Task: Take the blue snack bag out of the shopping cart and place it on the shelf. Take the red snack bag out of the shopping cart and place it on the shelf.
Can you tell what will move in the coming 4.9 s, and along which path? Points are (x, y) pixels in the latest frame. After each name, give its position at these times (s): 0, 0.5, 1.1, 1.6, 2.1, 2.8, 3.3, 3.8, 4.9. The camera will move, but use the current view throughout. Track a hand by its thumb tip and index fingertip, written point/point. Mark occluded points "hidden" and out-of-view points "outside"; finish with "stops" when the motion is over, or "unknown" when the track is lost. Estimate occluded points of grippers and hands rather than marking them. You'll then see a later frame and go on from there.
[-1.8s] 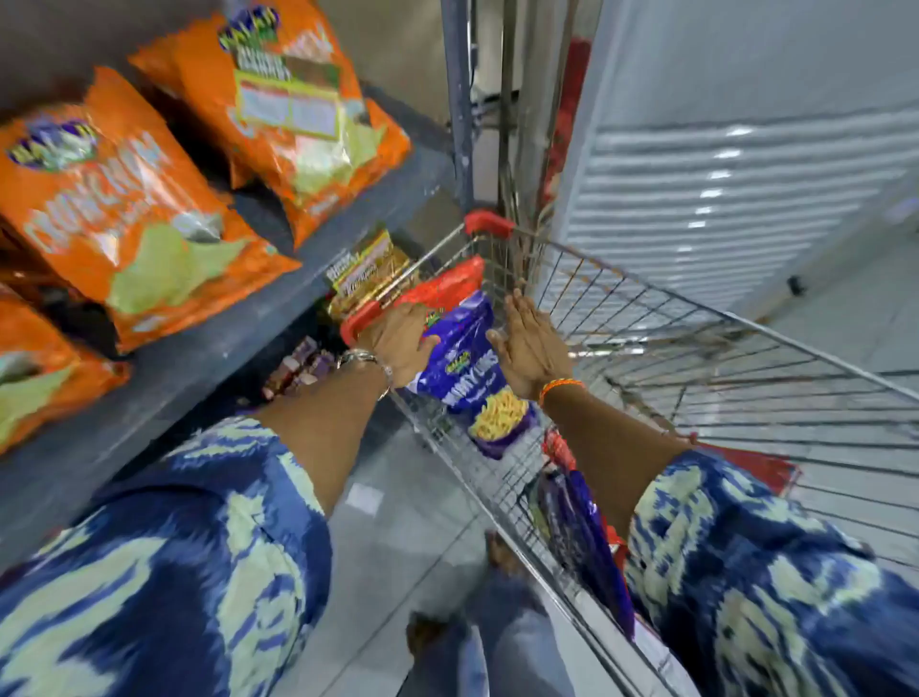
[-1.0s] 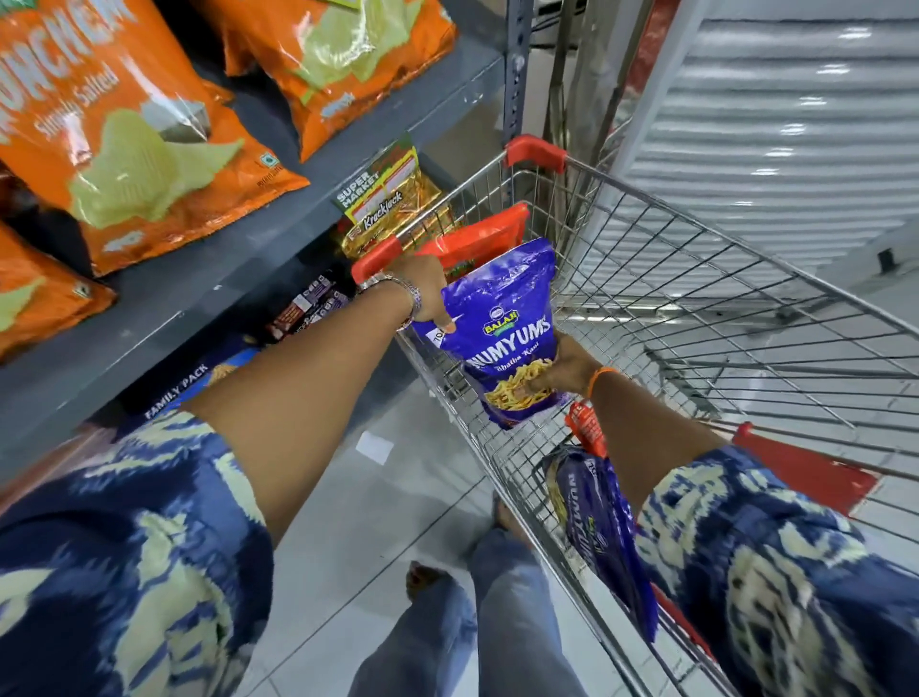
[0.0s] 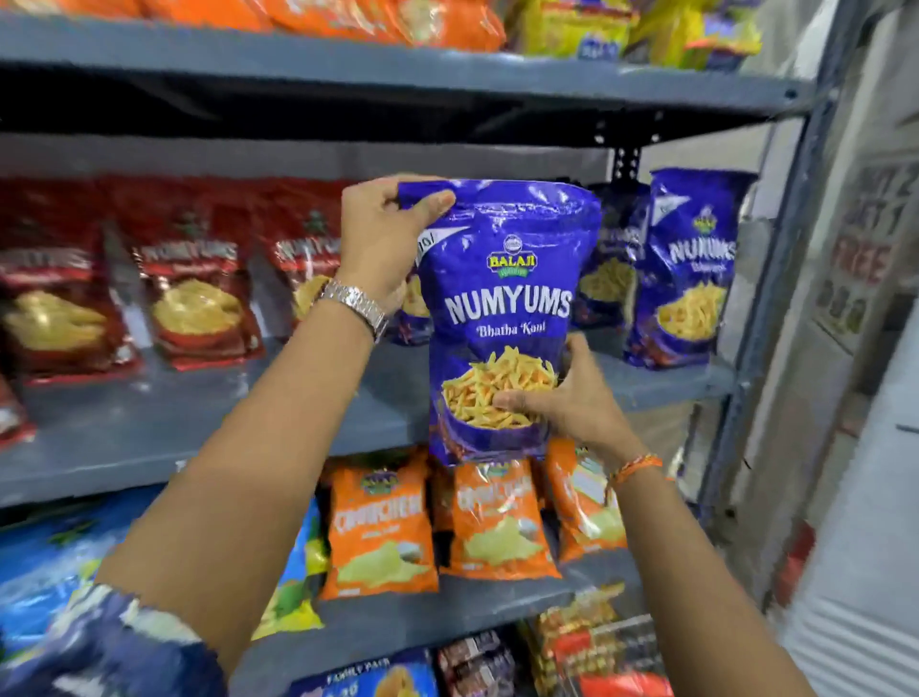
blue Numyums snack bag: (501, 319) (435, 254) (430, 268) (453, 332) stops
red Numyums snack bag: (674, 658) (674, 658) (674, 658) (674, 658) (674, 658) (669, 658) (694, 573) (391, 342) (274, 278)
left hand: (451, 209)/(449, 195) (394, 169)/(388, 158) (390, 182)/(351, 174) (628, 496)/(619, 476) (627, 691)/(620, 651) (632, 642)/(623, 635) (651, 510)/(646, 498) (342, 210)/(327, 198) (216, 183)/(188, 165)
right hand: (503, 409)/(539, 355) (439, 311)/(471, 279) (464, 322)/(494, 282) (685, 584)/(707, 554) outside outside (669, 653)/(671, 622) (434, 439)/(439, 427) (305, 335)/(318, 328)

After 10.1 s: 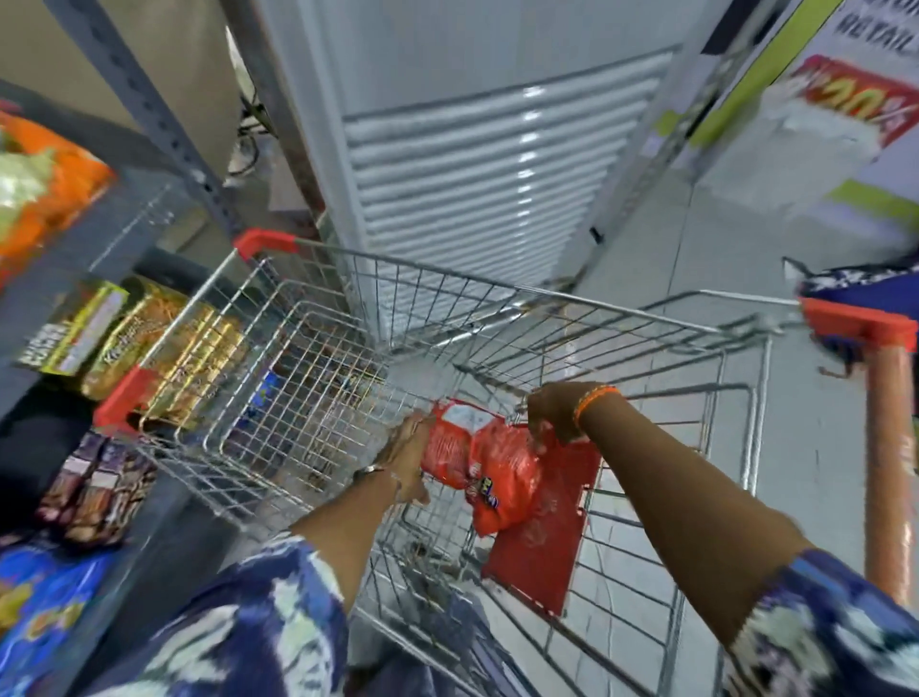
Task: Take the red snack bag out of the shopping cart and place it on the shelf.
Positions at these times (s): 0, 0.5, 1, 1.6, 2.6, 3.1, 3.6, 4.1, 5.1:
red Numyums snack bag: (484, 463) (489, 461) (483, 446) (259, 312) hidden hidden hidden hidden hidden

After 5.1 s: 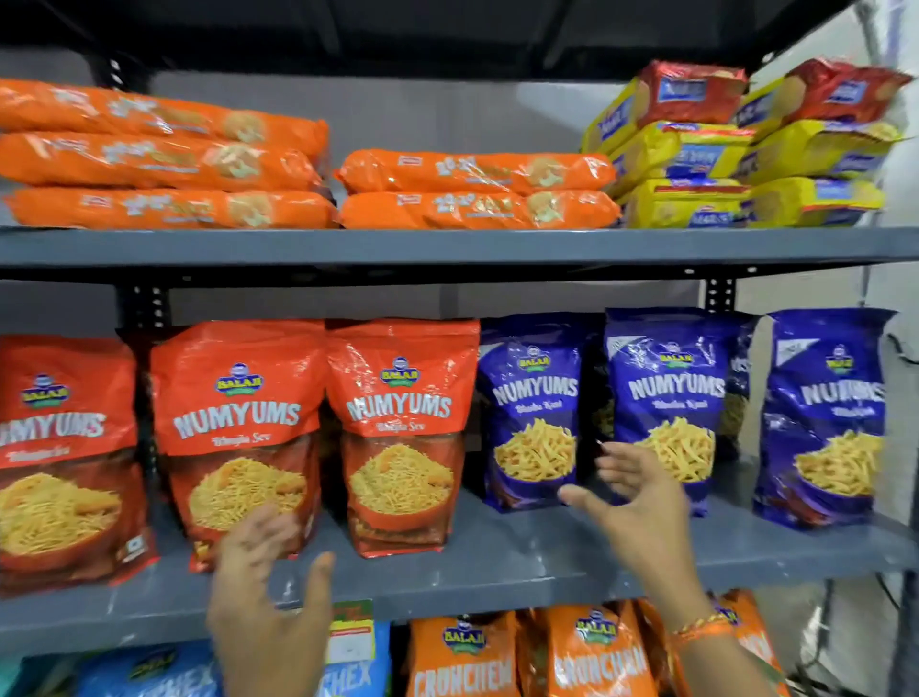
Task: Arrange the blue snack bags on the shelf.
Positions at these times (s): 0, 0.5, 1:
left hand: (337, 564)/(288, 503) (568, 510)/(479, 446) (561, 492)/(513, 454)
right hand: (557, 502)/(600, 452) (669, 487)/(709, 458) (682, 480)/(703, 451)

